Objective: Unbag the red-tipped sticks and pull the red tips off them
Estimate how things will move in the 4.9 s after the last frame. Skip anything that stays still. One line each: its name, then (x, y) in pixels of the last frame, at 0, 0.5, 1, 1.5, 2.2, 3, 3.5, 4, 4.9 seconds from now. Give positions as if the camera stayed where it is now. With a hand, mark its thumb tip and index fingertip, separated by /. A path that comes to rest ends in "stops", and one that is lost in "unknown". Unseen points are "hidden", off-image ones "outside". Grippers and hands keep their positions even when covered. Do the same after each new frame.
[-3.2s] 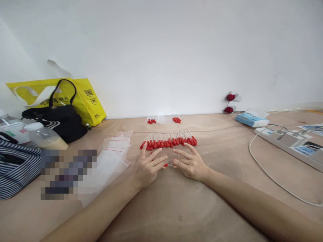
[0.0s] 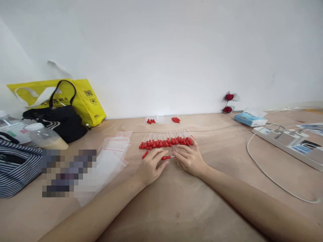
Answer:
red rubber tip: (166, 158) (166, 162) (167, 163) (156, 156) (142, 152) (161, 151) stops
red rubber tip: hidden hidden hidden (141, 146) (140, 146) (140, 146) (141, 144) (165, 160) (167, 162)
clear glass stick: (173, 157) (171, 162) (172, 163) (174, 155) (179, 154) (179, 156) hidden hidden hidden
clear glass stick: hidden hidden hidden hidden hidden hidden (148, 137) (173, 160) (173, 162)
left hand: (166, 161)/(169, 155) (166, 161)/(170, 158) (164, 163)/(168, 164) (154, 157)/(157, 155) (145, 153)/(144, 153) (141, 145)/(140, 146) (143, 145)/(143, 147) (162, 162)/(163, 162) (165, 161)/(169, 160)
right hand: (176, 156)/(173, 155) (173, 161)/(169, 159) (174, 163)/(171, 163) (179, 157)/(175, 152) (184, 154)/(180, 155) (182, 152)/(179, 153) (182, 153)/(178, 147) (173, 160)/(170, 156) (174, 160)/(171, 161)

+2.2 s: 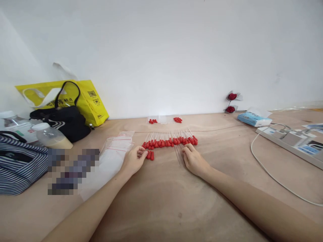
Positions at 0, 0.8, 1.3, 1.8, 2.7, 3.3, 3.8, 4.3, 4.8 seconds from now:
red rubber tip: (145, 152) (163, 151) stops
red rubber tip: (143, 145) (142, 145) (144, 144) (168, 160) (169, 161) (163, 155) (153, 152) (156, 153) (156, 153)
clear glass stick: hidden hidden (150, 137) (175, 159) (175, 162) (177, 155) (187, 151) (182, 156) (182, 156)
left hand: (147, 152)/(146, 153) (143, 145)/(142, 146) (145, 145)/(145, 146) (164, 161)/(165, 162) (167, 161)/(172, 159) (159, 156)/(162, 154) (155, 154)/(153, 152) (148, 143)/(145, 143) (148, 144)/(147, 143)
right hand: (186, 154)/(182, 154) (185, 152)/(181, 153) (184, 153)/(180, 147) (176, 160)/(172, 156) (176, 160)/(173, 160) (182, 156)/(176, 150) (192, 153)/(188, 153) (186, 154)/(181, 153) (187, 153)/(182, 154)

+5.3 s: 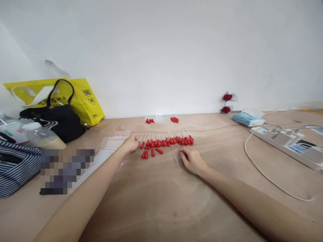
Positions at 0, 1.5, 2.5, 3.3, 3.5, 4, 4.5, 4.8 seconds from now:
red rubber tip: (136, 139) (164, 161) (163, 164) (138, 149) (140, 153) stops
clear glass stick: (142, 135) (169, 162) (168, 164) (184, 147) (182, 153) (179, 155) hidden hidden
clear glass stick: hidden hidden hidden hidden hidden (146, 137) (147, 137) (143, 131)
left hand: (140, 143)/(138, 142) (164, 161)/(167, 157) (160, 164)/(163, 166) (139, 151)/(137, 148) (142, 152)/(139, 153) (140, 144)/(137, 148) (144, 145)/(140, 148) (139, 142)/(137, 147)
right hand: (182, 153)/(179, 155) (172, 160)/(167, 158) (171, 164)/(169, 165) (189, 151)/(183, 147) (188, 152)/(183, 151) (181, 153)/(177, 153) stops

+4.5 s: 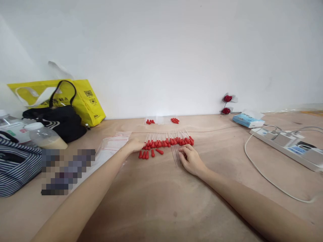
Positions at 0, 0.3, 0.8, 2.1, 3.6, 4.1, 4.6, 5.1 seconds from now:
red rubber tip: (144, 146) (140, 140) (166, 161) (166, 164) (147, 152) stops
red rubber tip: hidden hidden hidden hidden hidden hidden (147, 144) (154, 150)
clear glass stick: (147, 137) (144, 131) (173, 160) (171, 164) (182, 154) (181, 156) hidden hidden
clear glass stick: hidden hidden hidden hidden hidden hidden (150, 136) (159, 145)
left hand: (144, 145)/(141, 148) (140, 142)/(138, 147) (163, 162)/(161, 163) (162, 164)/(167, 164) (148, 153)/(147, 151) (151, 141)/(145, 146) (149, 142)/(145, 148) unknown
right hand: (181, 153)/(178, 154) (181, 153)/(179, 153) (174, 161)/(171, 153) (172, 164)/(170, 164) (186, 153)/(182, 154) stops

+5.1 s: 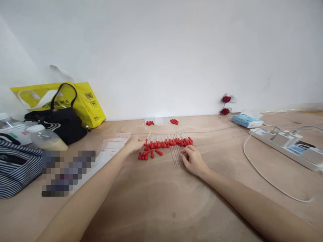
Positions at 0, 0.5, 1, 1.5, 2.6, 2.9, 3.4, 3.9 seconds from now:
red rubber tip: (153, 151) (162, 160) (164, 162) (165, 161) (137, 146) (138, 152) (138, 154) (138, 155)
clear glass stick: (158, 146) (170, 158) (170, 161) (172, 161) (187, 146) (187, 154) (183, 157) (183, 157)
right hand: (183, 154)/(182, 155) (176, 160)/(170, 152) (176, 160)/(167, 158) (174, 161)/(168, 161) (194, 153)/(189, 150) (192, 155)/(187, 155) (186, 155)/(181, 156) (188, 152)/(185, 151)

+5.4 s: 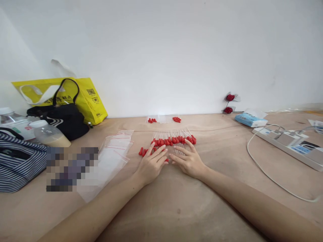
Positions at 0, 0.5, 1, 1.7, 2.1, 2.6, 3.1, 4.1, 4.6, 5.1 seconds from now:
red rubber tip: (167, 161) (167, 162) (166, 163) (142, 147) (143, 149) hidden hidden hidden hidden hidden
red rubber tip: hidden hidden hidden (153, 143) (153, 143) (153, 143) (151, 139) (167, 161) (168, 163) (152, 147)
clear glass stick: (172, 161) (172, 162) (172, 162) (184, 148) (183, 154) hidden hidden hidden hidden hidden
clear glass stick: hidden hidden hidden hidden hidden (155, 135) (154, 131) (172, 161) (173, 163) (182, 149)
left hand: (166, 161)/(169, 157) (166, 162)/(167, 163) (163, 162)/(165, 165) (142, 147)/(140, 144) (141, 144)/(140, 146) (155, 140)/(151, 143) (152, 140)/(150, 144) (166, 163)/(171, 159) (165, 163)/(167, 165) (150, 150)/(153, 146)
right hand: (174, 161)/(169, 159) (176, 162)/(172, 163) (176, 162)/(173, 163) (188, 150)/(183, 147) (185, 151)/(180, 150) (183, 151)/(181, 152) (186, 148)/(184, 149) (175, 162)/(168, 160) (176, 163)/(170, 163) (186, 152)/(179, 144)

